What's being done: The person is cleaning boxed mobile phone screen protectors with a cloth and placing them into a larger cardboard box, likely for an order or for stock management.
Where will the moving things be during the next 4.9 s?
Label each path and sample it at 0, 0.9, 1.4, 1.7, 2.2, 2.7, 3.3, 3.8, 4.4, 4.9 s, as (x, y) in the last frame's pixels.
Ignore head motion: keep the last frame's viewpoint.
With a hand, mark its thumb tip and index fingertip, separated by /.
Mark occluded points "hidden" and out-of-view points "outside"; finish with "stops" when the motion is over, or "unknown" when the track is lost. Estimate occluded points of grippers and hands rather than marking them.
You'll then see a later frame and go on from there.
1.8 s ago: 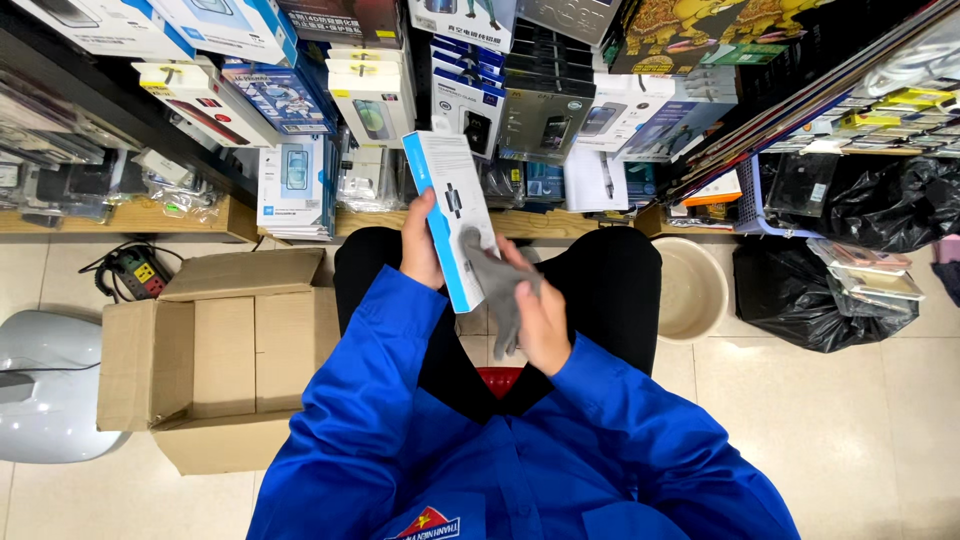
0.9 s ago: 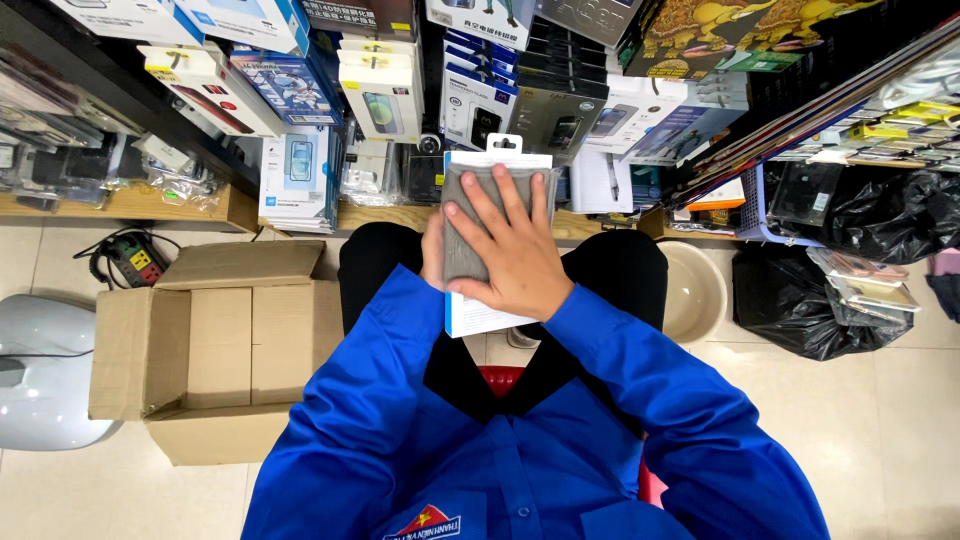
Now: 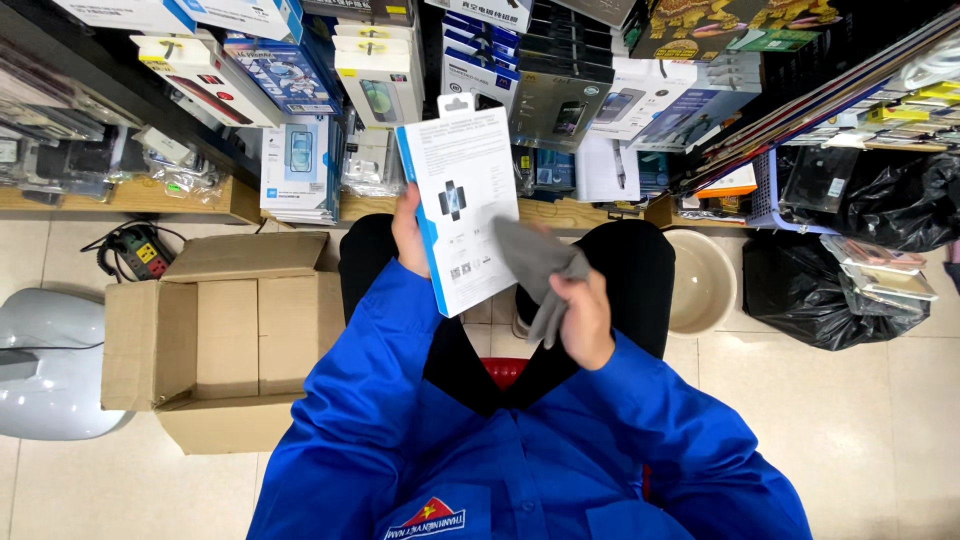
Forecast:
white and blue screen protector box: (463, 207) (467, 206) (466, 207) (490, 244) (481, 224) (428, 189) (471, 225) (440, 201) (495, 242) (498, 241)
grey cleaning cloth: (540, 273) (461, 317) (594, 218) (507, 192) (507, 230) (537, 287) (524, 211) (516, 283) (499, 207) (483, 204)
left hand: (412, 182)/(455, 164) (392, 176)/(457, 152) (412, 194)/(455, 152) (438, 210)/(482, 187) (418, 189)/(478, 169) (365, 182)/(412, 145) (411, 208)/(451, 176) (388, 179)/(432, 150) (444, 190)/(485, 174) (417, 176)/(471, 166)
right hand: (546, 313)/(513, 236) (452, 380)/(413, 313) (613, 224)/(605, 193) (480, 246)/(462, 188) (482, 285)/(474, 226) (558, 284)/(540, 252) (510, 247)/(517, 198) (517, 320)/(505, 279) (490, 260)/(474, 176) (452, 231)/(452, 171)

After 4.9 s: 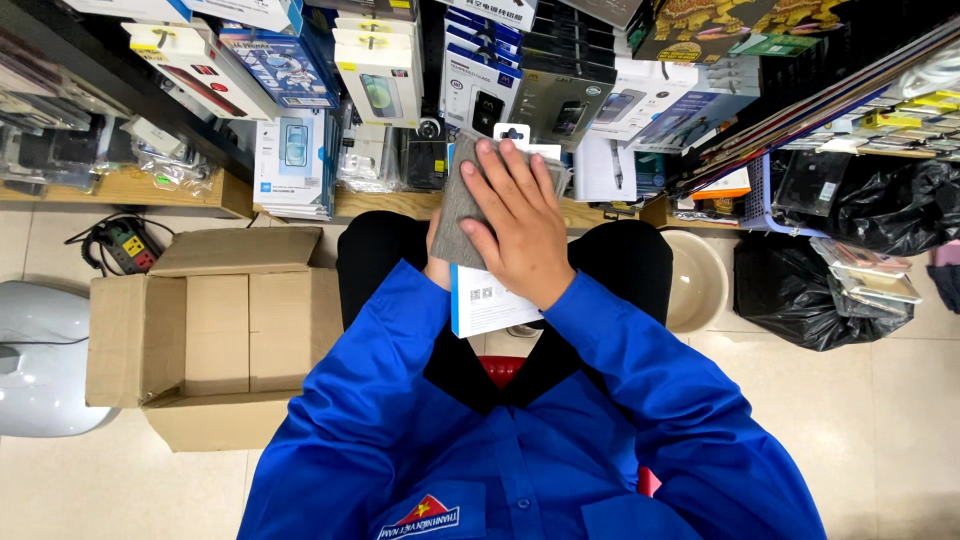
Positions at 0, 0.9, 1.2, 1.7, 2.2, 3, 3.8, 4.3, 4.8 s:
white and blue screen protector box: (502, 240) (449, 192) (409, 170) (395, 165) (408, 195) (414, 210) (447, 193) (468, 171) (480, 168)
grey cleaning cloth: (489, 202) (527, 279) (544, 269) (644, 170) (512, 172) (519, 173) (520, 160) stops
left hand: (422, 173)/(476, 163) (383, 148)/(441, 135) (410, 143)/(468, 131) (384, 129)/(434, 120) (288, 104)/(345, 101) (344, 172)/(391, 163) (407, 173)/(436, 150) (444, 165)/(405, 121) (437, 160)/(439, 158)
right hand: (458, 230)/(459, 168) (527, 311)/(499, 278) (571, 243)/(553, 236) (655, 154)/(646, 154) (534, 182)/(525, 168) (537, 156)/(536, 158) (550, 174)/(549, 163) (492, 203)/(499, 183) (533, 178)/(532, 167)

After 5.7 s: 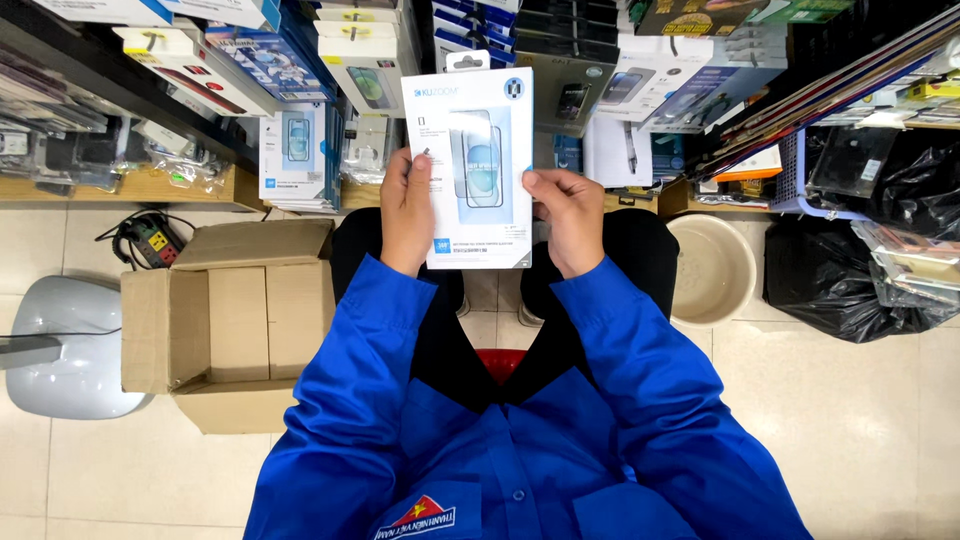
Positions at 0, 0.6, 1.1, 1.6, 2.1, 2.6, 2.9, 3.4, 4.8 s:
white and blue screen protector box: (473, 168) (485, 183) (485, 183) (475, 170) (477, 178) (452, 169) (436, 162) (452, 172) (437, 176)
left hand: (419, 156)/(435, 162) (437, 155)/(454, 177) (436, 153)/(449, 178) (411, 161)/(427, 163) (407, 178)/(421, 166) (410, 166)/(397, 141) (486, 222)/(375, 137) (472, 205)/(395, 126) (434, 185)/(361, 130)
right hand: (522, 173)/(523, 174) (525, 178)/(535, 200) (528, 183)/(537, 201) (522, 188)/(530, 192) (527, 207)/(537, 201) (502, 206)/(510, 188) (488, 215)/(498, 199) (489, 221)/(493, 210) (479, 221)/(484, 196)

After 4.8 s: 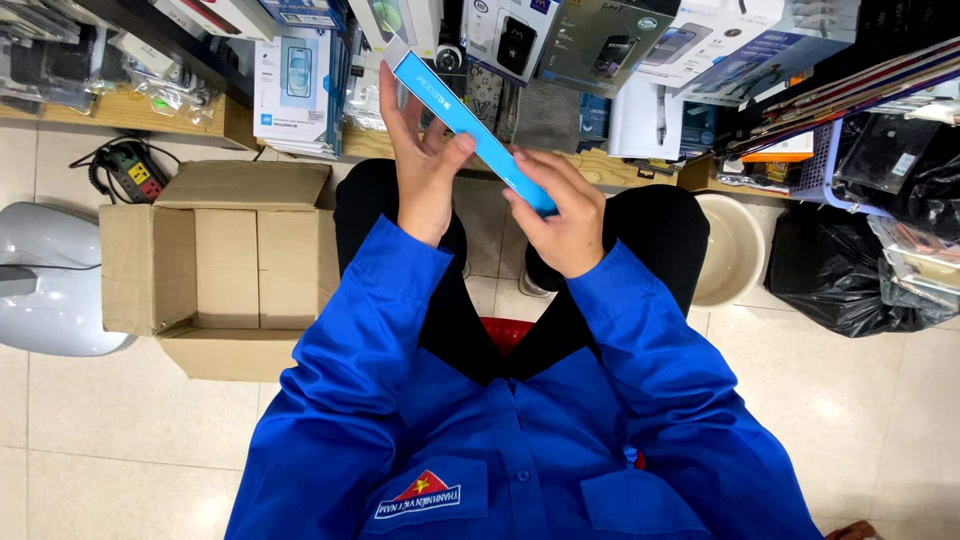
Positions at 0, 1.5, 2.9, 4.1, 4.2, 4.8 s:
white and blue screen protector box: (468, 132) (438, 130) (500, 161) (476, 146) (495, 162) (494, 191)
grey cleaning cloth: (543, 117) (543, 117) (462, 84) (568, 192) (592, 165) (540, 119)
left hand: (466, 142)/(385, 70) (384, 112)/(432, 81) (421, 135)/(475, 101) (436, 149)/(475, 108) (456, 173)/(499, 123) (451, 173)/(514, 178)
right hand: (508, 186)/(518, 159) (643, 111)/(636, 106) (470, 168)/(470, 120) (586, 220)/(587, 185) (586, 216)/(592, 159) (502, 183)/(518, 110)

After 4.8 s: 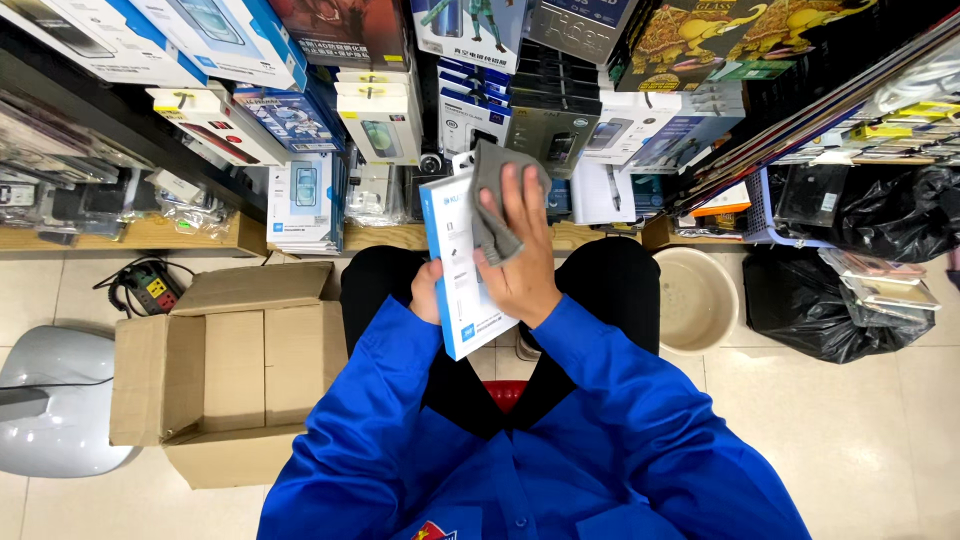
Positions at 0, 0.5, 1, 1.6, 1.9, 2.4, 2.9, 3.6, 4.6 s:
white and blue screen protector box: (473, 258) (420, 223) (503, 262) (501, 282) (512, 276) (492, 271) (457, 246) (468, 254) (448, 241)
grey cleaning cloth: (501, 198) (497, 309) (521, 304) (579, 252) (576, 244) (508, 244) (479, 328) (476, 207) (524, 222)
left hand: (435, 247)/(488, 246) (384, 232)/(417, 181) (499, 333)/(507, 229) (491, 337)/(518, 242) (513, 332)/(525, 240) (494, 249)/(493, 208) (431, 207)/(435, 194) (421, 219)/(453, 195) (403, 227)/(438, 192)
right hand: (476, 248)/(481, 192) (502, 331)/(493, 298) (532, 355)/(498, 300) (580, 266)/(557, 228) (576, 262)/(558, 222) (499, 273)/(496, 232) (484, 380)/(462, 321) (426, 263)/(430, 196) (526, 239)/(505, 187)

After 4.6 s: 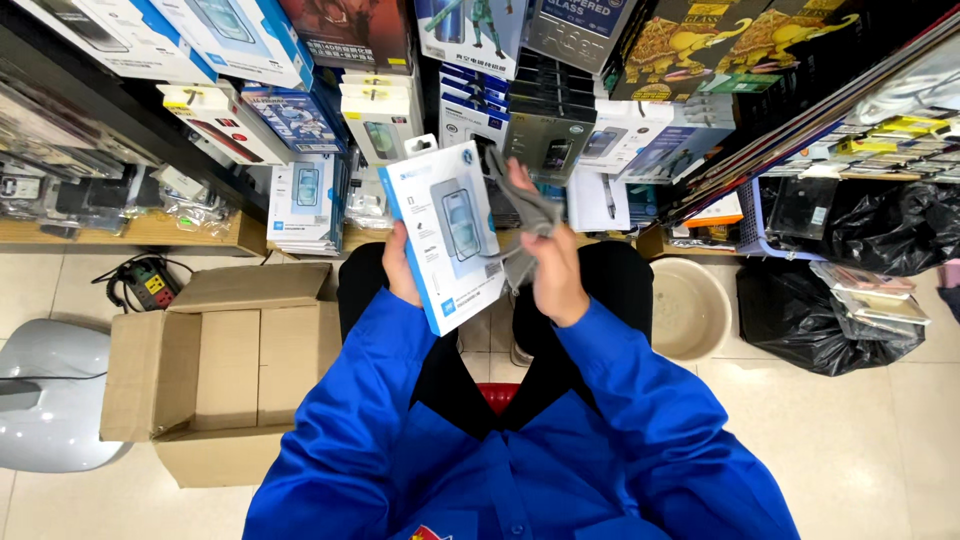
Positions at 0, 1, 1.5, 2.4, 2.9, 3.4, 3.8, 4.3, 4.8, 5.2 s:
white and blue screen protector box: (447, 234) (478, 260) (403, 201) (383, 255) (211, 280) (245, 371) (250, 336) (282, 327) (267, 316) (267, 303)
grey cleaning cloth: (522, 214) (549, 220) (524, 301) (530, 298) (578, 259) (567, 273) (570, 275) (570, 281) (571, 264) (554, 259)
left hand: (404, 218)/(439, 186) (422, 220)/(441, 205) (372, 203)/(391, 190) (403, 218)/(442, 227) (170, 314)/(181, 300) (216, 374)/(228, 376) (235, 363)/(248, 359) (287, 350)/(285, 349) (289, 306)/(276, 307) (301, 221)/(297, 242)
right hand: (523, 230)/(504, 179) (551, 227)/(538, 168) (563, 288)/(530, 250) (559, 268)/(533, 250) (606, 232)/(575, 212) (579, 232)/(557, 229) (581, 240)/(564, 232) (581, 243)/(562, 242) (595, 237)/(581, 226) (589, 232)/(574, 227)

